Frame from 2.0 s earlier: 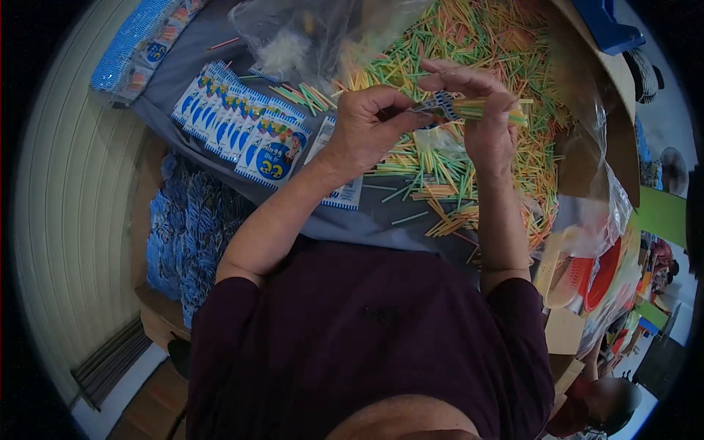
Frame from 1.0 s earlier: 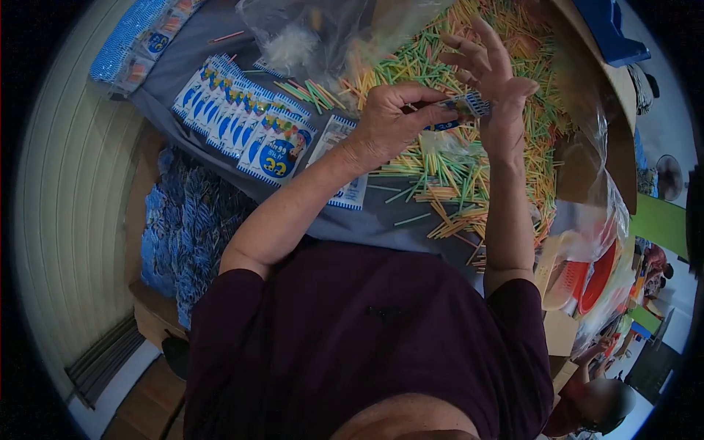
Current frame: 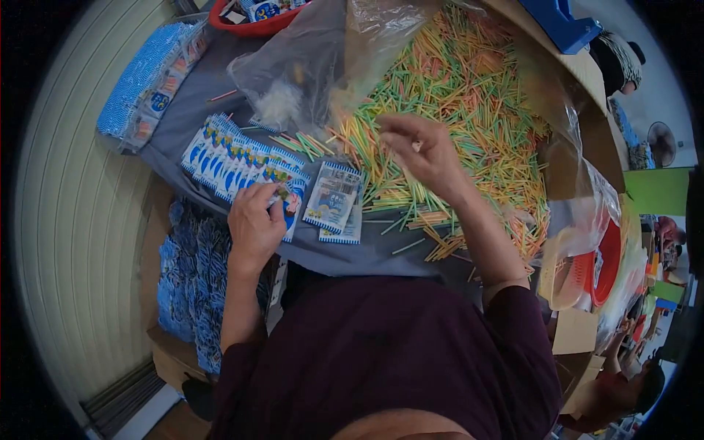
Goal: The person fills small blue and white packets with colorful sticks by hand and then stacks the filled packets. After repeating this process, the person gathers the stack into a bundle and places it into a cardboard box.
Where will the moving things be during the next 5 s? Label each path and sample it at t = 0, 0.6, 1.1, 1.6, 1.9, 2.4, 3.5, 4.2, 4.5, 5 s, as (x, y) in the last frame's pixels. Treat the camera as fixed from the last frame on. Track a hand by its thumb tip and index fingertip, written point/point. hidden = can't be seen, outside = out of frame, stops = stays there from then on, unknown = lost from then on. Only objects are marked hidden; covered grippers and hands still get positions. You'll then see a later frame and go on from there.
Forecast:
bunch of orange sticks: hidden hidden hidden hidden hidden (489, 24) (508, 86) (515, 79) (487, 127) (453, 157)
left hand: (274, 203)/(275, 187) (357, 202)/(347, 188) (353, 194)/(345, 186) (348, 192)/(343, 188) (345, 192)/(341, 190) (349, 195)/(343, 200) (341, 196)/(342, 195) (337, 202)/(341, 202) (345, 211)/(348, 206) (345, 212)/(349, 206)
right hand: (386, 140)/(379, 122) (464, 37)/(467, 27) (486, 4)/outside outside outside (479, 25)/(487, 19) (491, 69)/(473, 61) (497, 61)/(479, 60) (470, 107)/(452, 110) (432, 152)/(428, 152)

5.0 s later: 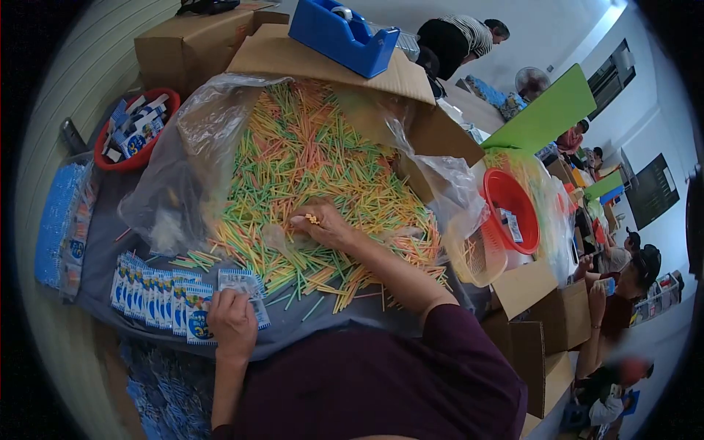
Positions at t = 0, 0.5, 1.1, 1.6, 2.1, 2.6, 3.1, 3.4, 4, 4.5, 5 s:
blue and white packet: (240, 288) (240, 291) (278, 252) (284, 252) (277, 250) (273, 274) (274, 285) (264, 293) (248, 319) (254, 319) (262, 324)
bunch of orange sticks: (312, 219) (315, 215) (319, 223) (299, 243) (271, 251) hidden hidden hidden hidden hidden hidden
left hand: (245, 303)/(245, 297) (242, 302)/(240, 300) (267, 273)/(258, 275) (281, 272)/(276, 259) (264, 269)/(263, 254) (260, 283)/(263, 270) (258, 287)/(265, 282) (251, 295)/(256, 291) (230, 318)/(237, 315) (232, 318)/(238, 313) (261, 320)/(253, 321)
right hand: (292, 224)/(291, 224) (294, 218)/(298, 224) (334, 187)/(284, 214) (290, 237)/(258, 246) (263, 236)/(232, 205) (238, 282)/(216, 248) (250, 279)/(227, 259) (255, 277)/(244, 265) (230, 307)/(224, 302) (249, 305)/(240, 303) (247, 309)/(237, 309)

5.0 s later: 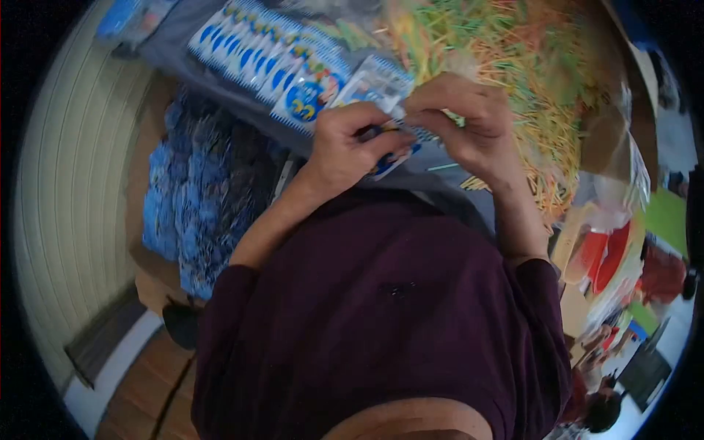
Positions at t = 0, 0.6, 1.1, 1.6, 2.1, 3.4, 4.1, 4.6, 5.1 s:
blue and white packet: (387, 145) (425, 154) (432, 158) (391, 143) (340, 115) (303, 109) (307, 89) (308, 80) (298, 87)
left hand: (404, 140)/(391, 134) (411, 106)/(409, 130) (430, 98)/(439, 121) (403, 140)/(411, 104) (332, 118)/(328, 78) (294, 129)/(285, 95) (292, 101)/(299, 67) (291, 99)/(290, 56) (283, 97)/(289, 59)
right hand: (415, 115)/(407, 105) (451, 140)/(452, 127) (463, 152)/(469, 135) (415, 146)/(422, 102) (352, 136)/(366, 66) (329, 117)/(353, 51) (311, 120)/(313, 100) (304, 113)/(316, 95) (315, 120)/(300, 93)

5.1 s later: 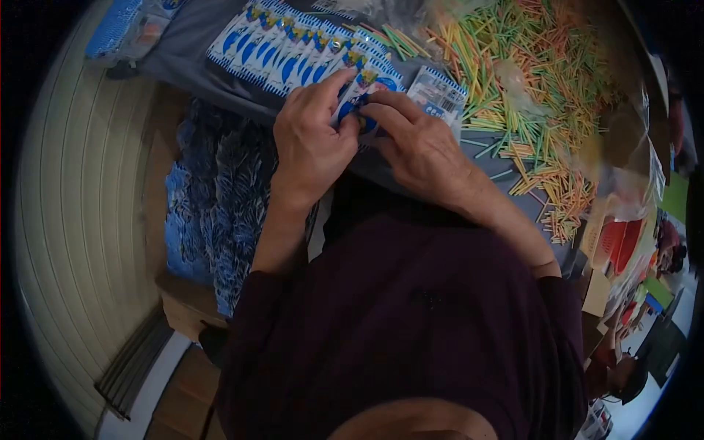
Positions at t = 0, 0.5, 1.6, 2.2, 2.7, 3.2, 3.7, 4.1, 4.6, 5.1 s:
blue and white packet: (361, 104) (357, 103) (351, 99) (346, 96) (345, 94) (343, 98) (343, 101) (341, 106) hidden hidden
stack of blue and white packets: (295, 55) (295, 55) (297, 63) (299, 64) (299, 72) (291, 85) (289, 92) (287, 108) (317, 51) (329, 76)
left hand: (342, 115)/(349, 72) (341, 98)/(330, 61) (269, 26)/(243, 6) (303, 45)/(277, 10) (293, 83)/(267, 13) (275, 102)/(231, 47) (271, 108)/(232, 53) (278, 139)/(219, 85) (308, 94)/(250, 10) (304, 111)/(281, 13)
right hand: (383, 140)/(366, 112) (374, 133)/(373, 86) (364, 108)/(363, 71) (355, 97)/(361, 60) (350, 101)/(382, 25) (343, 103)/(341, 62) (338, 108)/(338, 66) (336, 121)/(315, 53) (361, 94)/outside (380, 117)/(319, 28)

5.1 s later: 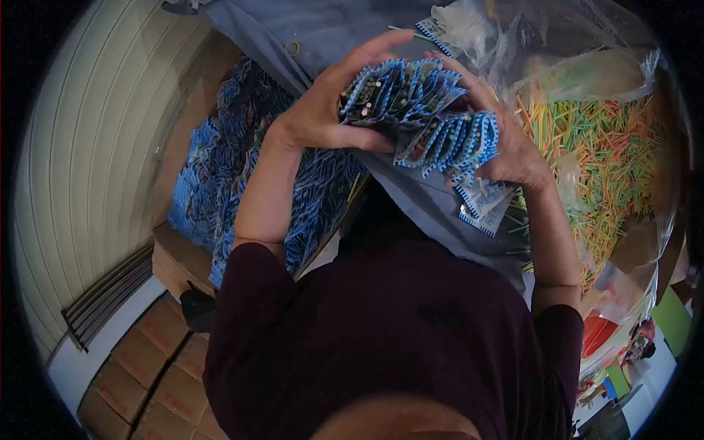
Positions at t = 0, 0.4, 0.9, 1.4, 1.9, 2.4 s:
stack of blue and white packets: (418, 115) (402, 98) (438, 110) (410, 84) (412, 125) (410, 95)
left hand: (385, 148)/(400, 29) (352, 169)/(317, 22) (352, 177)/(340, 75) (362, 148)/outside (390, 180)/(363, 40) (380, 160)/(357, 41)
right hand: (455, 184)/(432, 65) (436, 162)/(437, 71) (453, 184)/(489, 80) (430, 149)/(452, 59) (448, 175)/(456, 112) (419, 172)/(455, 56)

